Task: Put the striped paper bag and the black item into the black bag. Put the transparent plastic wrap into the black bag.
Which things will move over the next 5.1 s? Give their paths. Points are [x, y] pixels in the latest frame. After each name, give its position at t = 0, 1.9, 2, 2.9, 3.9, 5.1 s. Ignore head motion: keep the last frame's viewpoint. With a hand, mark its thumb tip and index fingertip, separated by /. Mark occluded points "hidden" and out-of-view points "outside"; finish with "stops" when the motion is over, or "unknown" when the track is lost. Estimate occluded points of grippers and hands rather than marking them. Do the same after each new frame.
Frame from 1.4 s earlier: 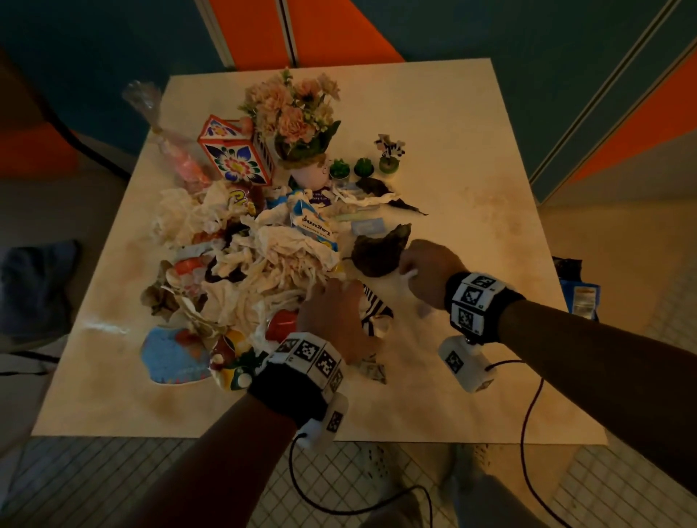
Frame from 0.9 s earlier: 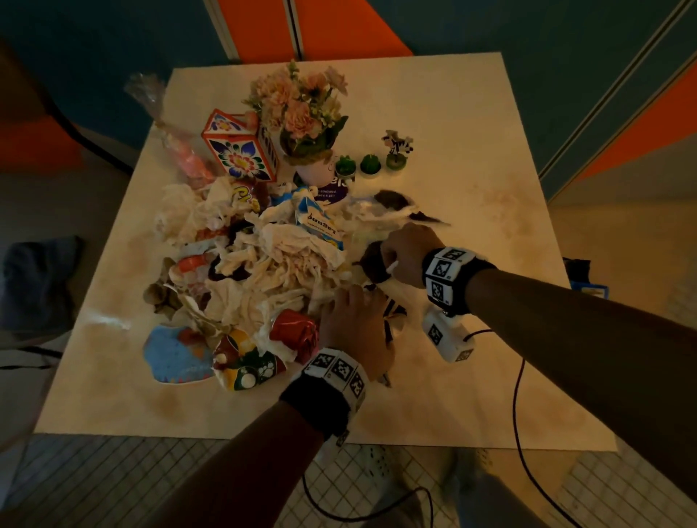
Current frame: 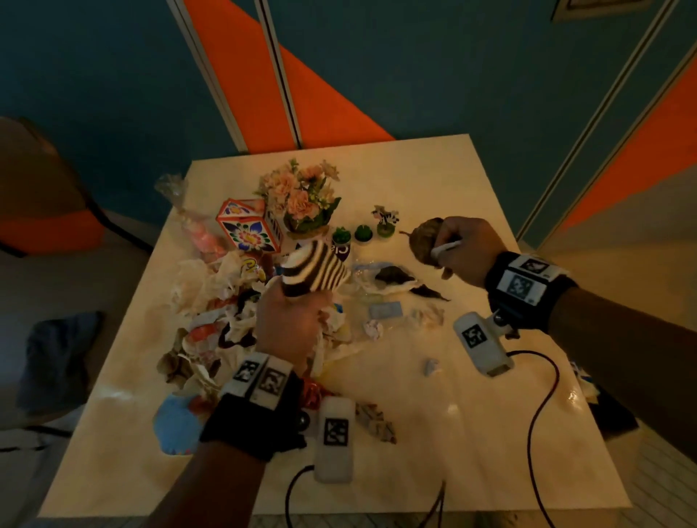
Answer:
striped paper bag: [313, 269] [558, 338] hidden hidden hidden hidden
dark rounded dried leaf: [426, 241] [593, 375] [584, 374] hidden hidden hidden
left hand: [325, 288]/[320, 278] [568, 339]/[548, 337] unknown
right hand: [439, 256]/[440, 253] [597, 387]/[584, 385] [587, 390]/[578, 392] [644, 369]/[631, 364] [497, 341]/[487, 320] [434, 308]/[425, 307]

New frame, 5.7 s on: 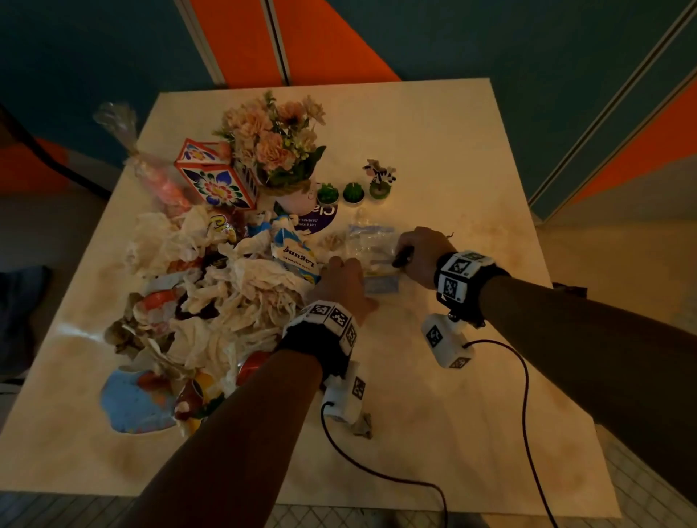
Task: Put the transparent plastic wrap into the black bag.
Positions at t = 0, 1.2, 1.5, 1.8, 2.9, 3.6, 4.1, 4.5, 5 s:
dark pointed scrap with white paper: [403, 257] [451, 265] [449, 271] [452, 278] [663, 393] [596, 378] hidden hidden hidden
transparent plastic wrap: [376, 267] [363, 298] [375, 313] [381, 318] [636, 299] [579, 361] [550, 347] hidden hidden
left hand: [376, 304]/[360, 280] [365, 350]/[338, 318] [369, 356]/[354, 330] [355, 334]/[357, 324] [615, 313]/[597, 314] [584, 350]/[549, 328] [559, 379]/[534, 361] [592, 358]/[560, 328] [666, 285]/[638, 280]
right hand: [407, 263]/[400, 259] [458, 279]/[467, 274] [453, 285]/[462, 281] [453, 294]/[464, 288] [689, 408]/outside [610, 388]/[606, 382] [574, 391]/[559, 378] [614, 382]/[587, 358] [674, 320]/[673, 322]

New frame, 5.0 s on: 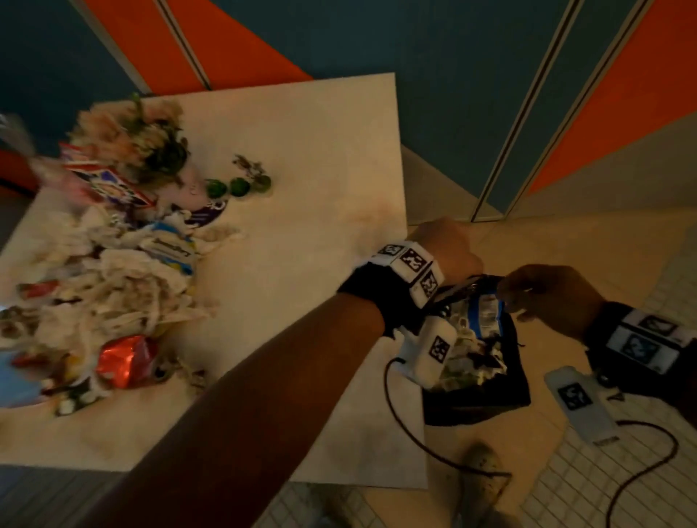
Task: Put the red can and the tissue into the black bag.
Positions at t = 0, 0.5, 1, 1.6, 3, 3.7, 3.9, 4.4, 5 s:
crushed red can: [127, 361] [127, 361] [173, 356] [185, 349] [114, 268] [171, 119] [377, 188] [479, 299] [454, 325]
white tissue strip: [187, 315] [187, 315] [187, 315] [187, 316] [225, 283] [327, 267] [447, 322] [527, 386] [481, 353]
left hand: [477, 261]/[463, 259] [166, 261]/[158, 262] [138, 386]/[145, 330] [134, 369]/[146, 342] [74, 285]/[77, 259] [121, 163]/[136, 110] [355, 237]/[373, 192] [498, 308]/[488, 308] [469, 330]/[447, 320]
right hand: [508, 298]/[504, 300] [272, 334]/[273, 331] [175, 413]/[178, 346] [212, 322]/[201, 320] [245, 244]/[229, 250] [371, 221]/[370, 243] [499, 292]/[492, 299] [552, 366]/[559, 381] [480, 343]/[478, 341]

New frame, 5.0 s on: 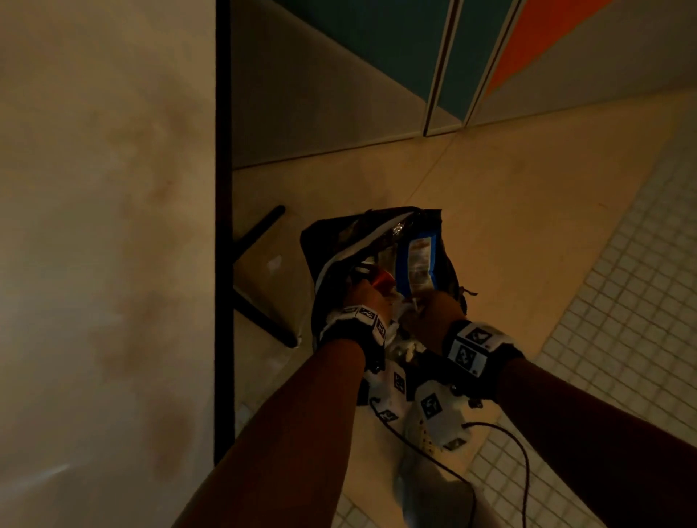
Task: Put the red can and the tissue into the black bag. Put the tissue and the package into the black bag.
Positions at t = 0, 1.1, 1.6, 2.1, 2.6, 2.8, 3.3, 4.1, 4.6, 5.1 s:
left hand: [391, 293]/[365, 279] [389, 200]/[369, 216] outside outside outside outside outside outside outside unknown
right hand: [404, 310]/[405, 306] [399, 286]/[391, 261] outside/[7, 291] outside outside outside outside outside outside unknown

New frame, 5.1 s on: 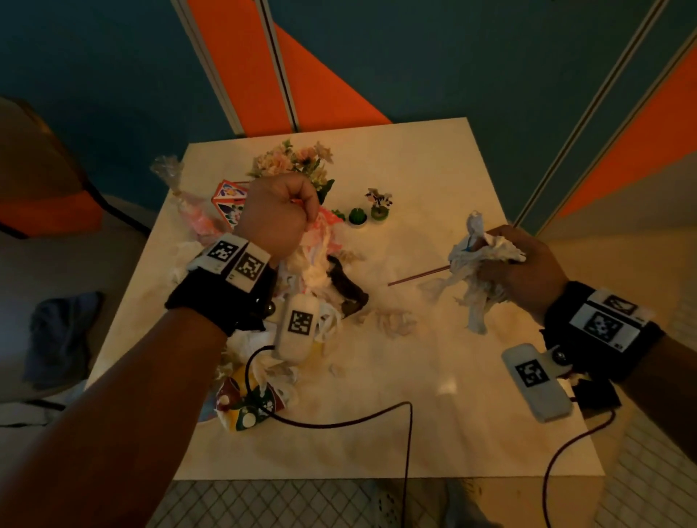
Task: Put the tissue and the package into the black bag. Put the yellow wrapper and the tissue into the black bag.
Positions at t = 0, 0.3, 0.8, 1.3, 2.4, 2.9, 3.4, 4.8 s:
tissue wad with carton and straw: [478, 265] [509, 266] [610, 271] outside [561, 349] [550, 357] [557, 357] hidden
pink and white package: [317, 245] [341, 234] [453, 211] [676, 233] [548, 318] hidden hidden hidden
left hand: [293, 221]/[313, 214] [310, 207]/[334, 201] [426, 166]/[457, 159] [647, 196]/[689, 193] [538, 321]/[553, 320] unknown
right hand: [473, 267]/[476, 254] [512, 269]/[513, 257] [615, 281]/[616, 265] outside [574, 356]/[558, 343] [558, 361]/[548, 347] [559, 360]/[548, 330] [428, 304]/[426, 274]

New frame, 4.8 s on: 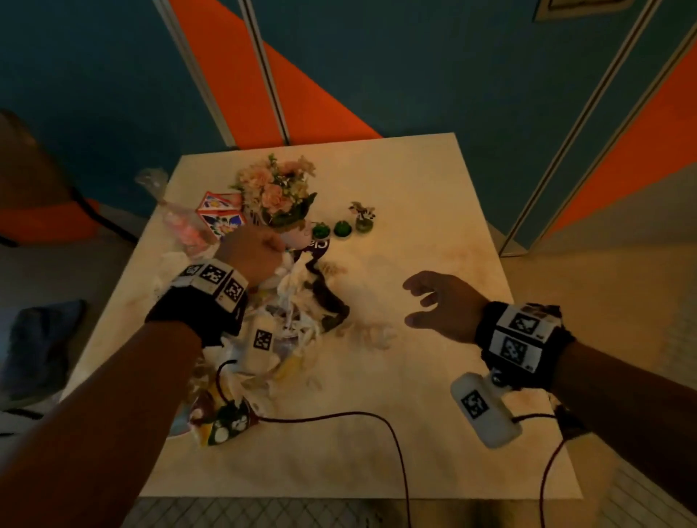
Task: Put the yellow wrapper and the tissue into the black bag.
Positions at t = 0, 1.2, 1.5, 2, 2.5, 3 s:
yellow snack wrapper: [290, 364] [278, 327] [267, 310] [252, 285] [261, 253] [292, 213]
crumpled tissue with dark strip: [321, 296] [322, 297] [334, 303] [356, 315] [395, 272] [469, 255]
left hand: [276, 250]/[284, 249] [275, 363]/[271, 338] [259, 345]/[269, 320] [247, 290]/[238, 290] [241, 269]/[233, 252] [259, 221]/[257, 197]
right hand: [403, 318]/[403, 288] [344, 333]/[343, 328] [365, 323]/[361, 317] [381, 337]/[391, 332] [403, 278]/[392, 260] [485, 280]/[487, 272]

